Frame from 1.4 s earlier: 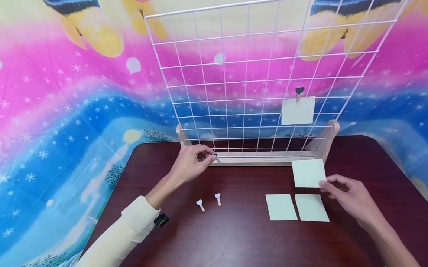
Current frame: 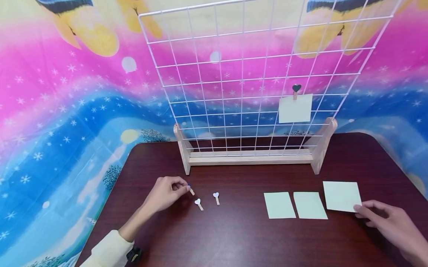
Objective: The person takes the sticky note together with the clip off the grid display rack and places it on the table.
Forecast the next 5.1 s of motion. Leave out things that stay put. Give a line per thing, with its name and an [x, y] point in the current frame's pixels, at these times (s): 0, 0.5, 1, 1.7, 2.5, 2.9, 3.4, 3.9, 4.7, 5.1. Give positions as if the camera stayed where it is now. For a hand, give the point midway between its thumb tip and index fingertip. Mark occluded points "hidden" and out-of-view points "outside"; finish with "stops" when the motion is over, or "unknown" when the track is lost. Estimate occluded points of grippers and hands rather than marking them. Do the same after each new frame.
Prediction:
blue heart wooden clip: [191, 190] [186, 202] [186, 206] stops
pale green sticky note: [342, 197] [341, 202] [340, 204] [336, 205] stops
left hand: [190, 190] [186, 201] [186, 206] [186, 204] [204, 177] [223, 155] [248, 128] [270, 106] [301, 91] [303, 94]
right hand: [358, 207] [358, 212] [358, 215] [363, 214] [335, 183] [321, 167] [312, 149] [307, 132] [311, 121] [308, 121]

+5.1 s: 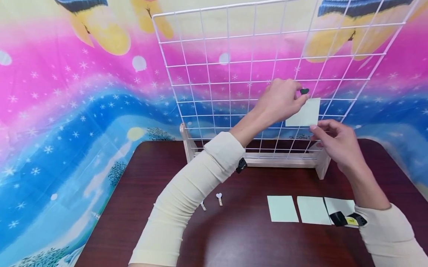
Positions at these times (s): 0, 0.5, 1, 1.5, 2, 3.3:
dark green heart wooden clip: [304, 93] [307, 94] [309, 96] [309, 95] [309, 95] [245, 138]
pale green sticky note: [303, 113] [304, 112] [305, 112] [304, 112] [304, 114] [345, 160]
left hand: [311, 98] [312, 95] [310, 96] [313, 97] [313, 94] [246, 134]
right hand: [315, 125] [312, 125] [311, 125] [311, 125] [313, 127] [358, 177]

